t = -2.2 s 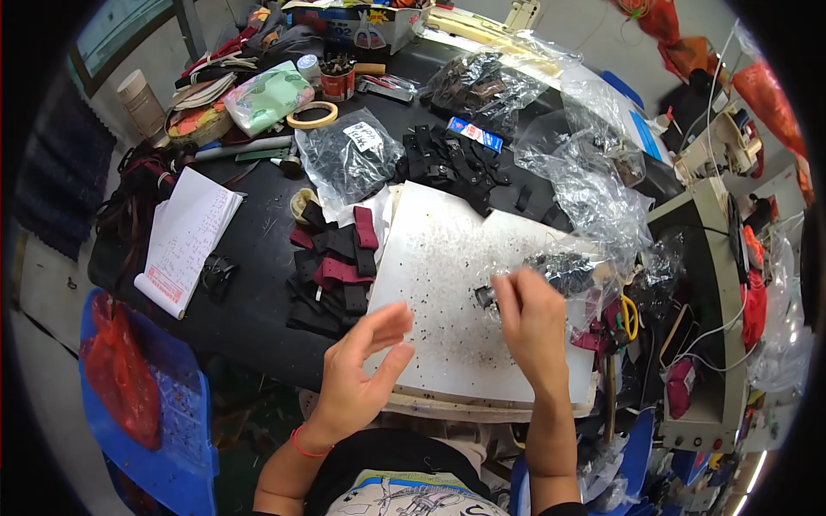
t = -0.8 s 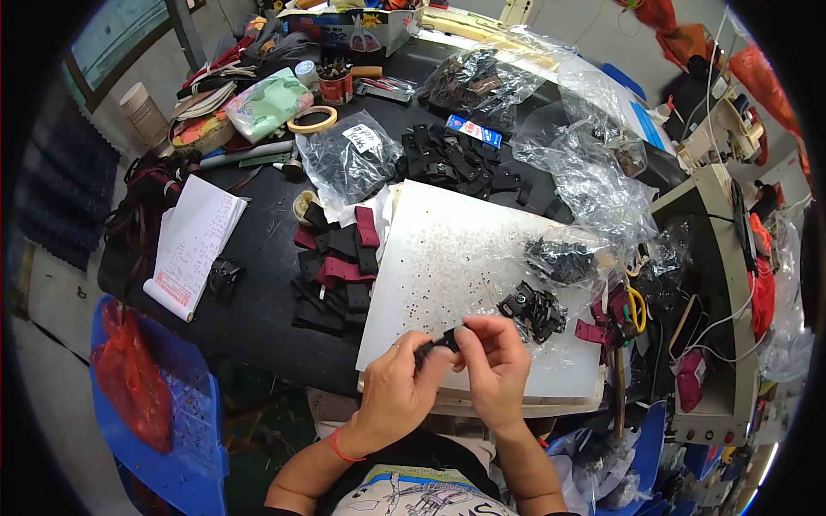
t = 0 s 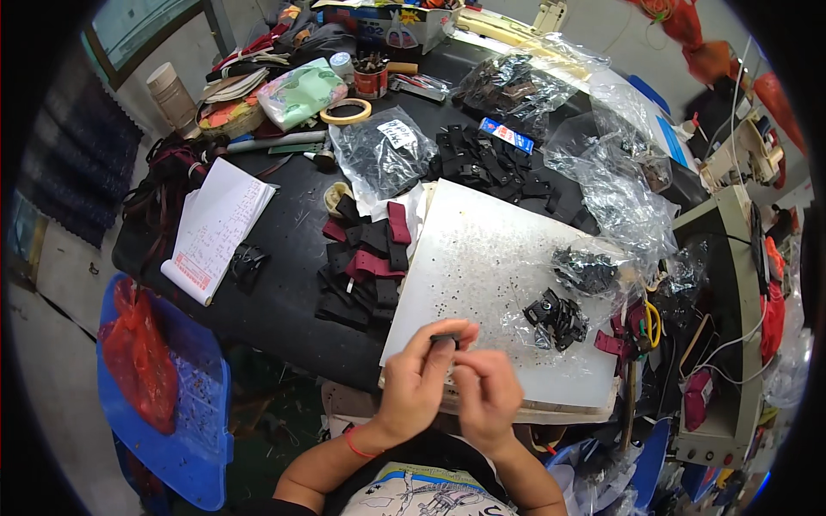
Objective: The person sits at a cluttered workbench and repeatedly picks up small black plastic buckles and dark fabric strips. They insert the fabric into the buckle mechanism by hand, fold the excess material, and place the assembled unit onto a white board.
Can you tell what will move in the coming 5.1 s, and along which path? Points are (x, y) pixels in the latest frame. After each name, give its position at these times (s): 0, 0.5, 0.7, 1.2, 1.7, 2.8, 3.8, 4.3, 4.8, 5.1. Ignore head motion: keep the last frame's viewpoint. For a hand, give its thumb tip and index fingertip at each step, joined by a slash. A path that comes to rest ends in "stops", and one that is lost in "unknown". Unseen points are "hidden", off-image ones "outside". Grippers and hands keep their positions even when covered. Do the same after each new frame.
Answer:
black plastic buckle: (443, 342) (443, 385) (430, 390) (481, 353) (454, 364) (471, 364) hidden hidden hidden hidden
black fabric strip: (342, 311) (342, 311) (342, 311) (348, 302) (448, 336) (463, 355) (461, 362) (448, 360) (448, 354) (456, 354)
left hand: (450, 338)/(460, 328) (434, 380)/(431, 397) (425, 386)/(423, 402) (349, 307)/(338, 286) (433, 337)/(444, 316) (460, 380)/(469, 343) (456, 375)/(465, 362) (453, 362)/(452, 350) (441, 367)/(445, 338) (437, 365)/(447, 343)
right hand: (451, 370)/(459, 352) (454, 402)/(455, 377) (447, 406)/(444, 382) (473, 362)/(481, 351) (457, 369)/(464, 353) (472, 375)/(486, 354) (472, 373)/(472, 352) (466, 359)/(466, 357) (475, 354)/(481, 348) (478, 353)/(482, 343)

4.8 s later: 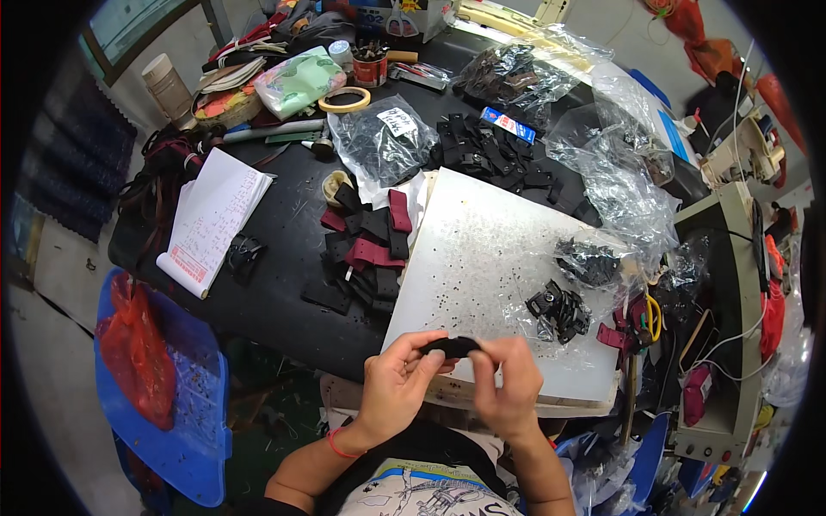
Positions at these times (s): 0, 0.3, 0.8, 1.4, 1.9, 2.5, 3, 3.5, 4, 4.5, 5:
black plastic buckle: hidden hidden (542, 301) (474, 341) (448, 358) (453, 353) (433, 383) (467, 339) (444, 351) (462, 344) (469, 361)
black fabric strip: (325, 297) (325, 297) (325, 297) (325, 297) (325, 297) (325, 297) (325, 297) (322, 291) (440, 336) (450, 339) (462, 352)
left hand: (442, 360)/(445, 331) (438, 358)/(448, 336) (450, 341)/(446, 307) (478, 343)/(476, 350) (458, 347)/(440, 386) (442, 357)/(450, 349) (421, 375)/(425, 376) (310, 287)/(305, 269) (423, 336)/(432, 318) (432, 355)/(438, 329) (452, 381)/(458, 339)
right hand: (477, 347)/(483, 341) (480, 346)/(484, 336) (537, 300)/(553, 276) (493, 343)/(499, 323) (470, 379)/(480, 358) (466, 357)/(464, 342) (447, 394)/(445, 375) (457, 353)/(464, 339) (452, 358)/(458, 340) (459, 354)/(486, 330) (464, 375)/(480, 351)

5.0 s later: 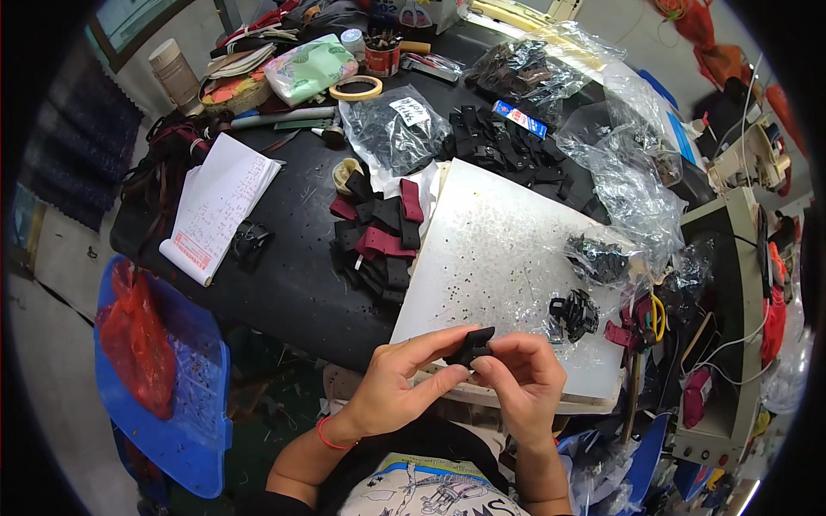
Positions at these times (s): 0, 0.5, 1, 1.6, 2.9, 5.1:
black fabric strip: (471, 344) (469, 352) (453, 335) (466, 333) (466, 354) hidden
left hand: (462, 374)/(468, 331) (463, 369)/(460, 326) (451, 347)/(462, 340) (470, 336)/(473, 321) (448, 345)/(464, 327) (488, 335)/(500, 342)
right hand: (474, 368)/(490, 344) (475, 358)/(484, 349) (479, 342)/(479, 319) (490, 326)/(485, 323) (489, 354)/(493, 331) (502, 347)/(510, 336)

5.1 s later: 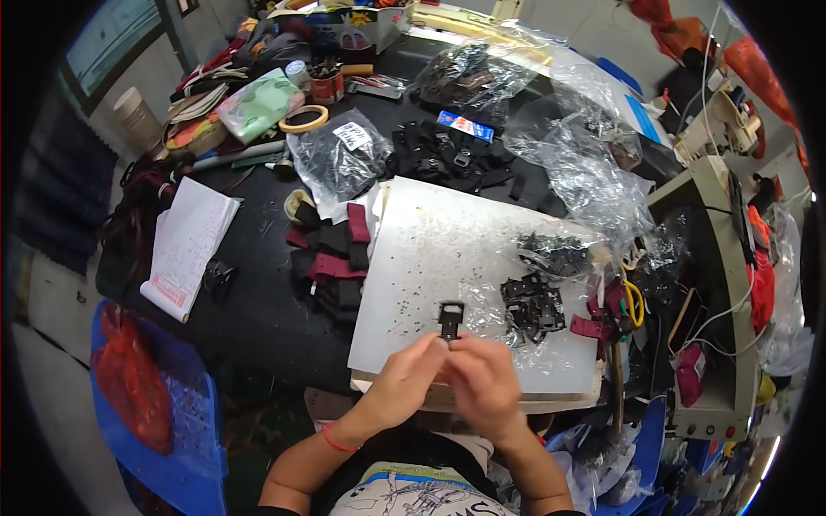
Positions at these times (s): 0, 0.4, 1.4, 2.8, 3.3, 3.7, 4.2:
black plastic buckle: (450, 321) (441, 345) (395, 367) (412, 364) (420, 358) (416, 348) (428, 346)
black fabric strip: hidden hidden hidden hidden (265, 259) (411, 333) (424, 334)
thin white strip: (314, 288) (314, 288) (314, 288) (314, 288) (286, 288) (274, 299) (274, 299)
left hand: (441, 344)/(457, 350) (419, 349)/(421, 349) (379, 331)/(394, 317) (309, 282)/(303, 272) (265, 257)/(267, 237) (395, 333)/(406, 319) (408, 357)/(414, 328)
right hand: (457, 355)/(461, 344) (447, 361)/(453, 337) (399, 379)/(415, 371) (431, 378)/(436, 362) (420, 367)/(424, 350) (420, 357)/(425, 343) (438, 356)/(453, 338)

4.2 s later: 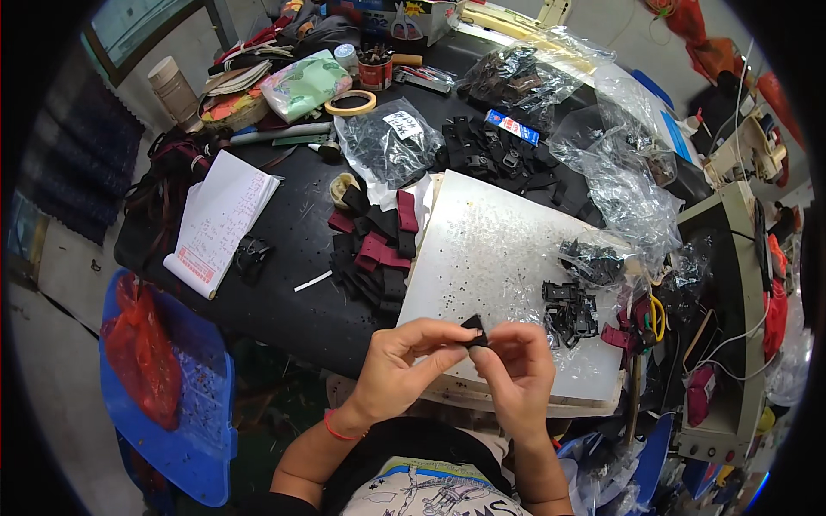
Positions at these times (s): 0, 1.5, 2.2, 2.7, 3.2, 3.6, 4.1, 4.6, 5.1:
black fabric strip: (474, 329) (471, 347) (468, 352) (449, 343) (445, 350) (472, 276) hidden hidden hidden
black plastic buckle: hidden hidden hidden hidden hidden hidden (560, 292) (468, 350) (455, 353)
left hand: (457, 350)/(465, 323) (458, 358)/(461, 324) (468, 361)/(468, 356) (452, 365)/(453, 331) (438, 360)/(451, 331) (440, 343)/(432, 298) (471, 362)/(481, 342) (461, 333)/(463, 343) (455, 335)/(455, 346)
right hand: (483, 352)/(500, 335) (477, 361)/(481, 345) (473, 344)/(473, 337) (471, 334)/(474, 334) (470, 353)/(473, 341) (495, 274)/(502, 268) (572, 307)/(571, 288) (486, 358)/(492, 333) (472, 371)/(480, 351)

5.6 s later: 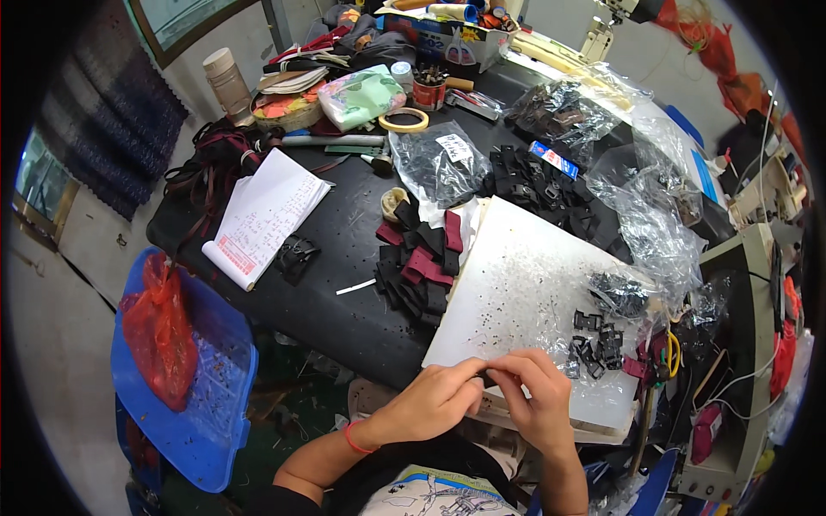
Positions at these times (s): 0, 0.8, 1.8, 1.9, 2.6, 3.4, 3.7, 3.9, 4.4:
black plastic buckle: (488, 375) (473, 371) (481, 357) (483, 353) (506, 381) hidden hidden hidden hidden
black fabric strip: hidden hidden (477, 347) (483, 346) (497, 372) (488, 400) (492, 371) (492, 374) (485, 358)
left hand: (478, 378)/(490, 373) (404, 295)/(411, 288) (461, 341)/(471, 334) (469, 355)/(476, 339) (483, 404)/(495, 367) (481, 387)/(498, 375) (487, 383)/(496, 372) (490, 386)/(496, 381) (479, 368)/(488, 354)
right hand: (494, 378)/(499, 362) (490, 391)/(501, 375) (480, 363)/(487, 349) (481, 358)/(490, 346) (505, 387)/(524, 368) (500, 395)/(506, 378) (505, 381)/(509, 360) (502, 377)/(504, 363) (497, 356)/(502, 353)

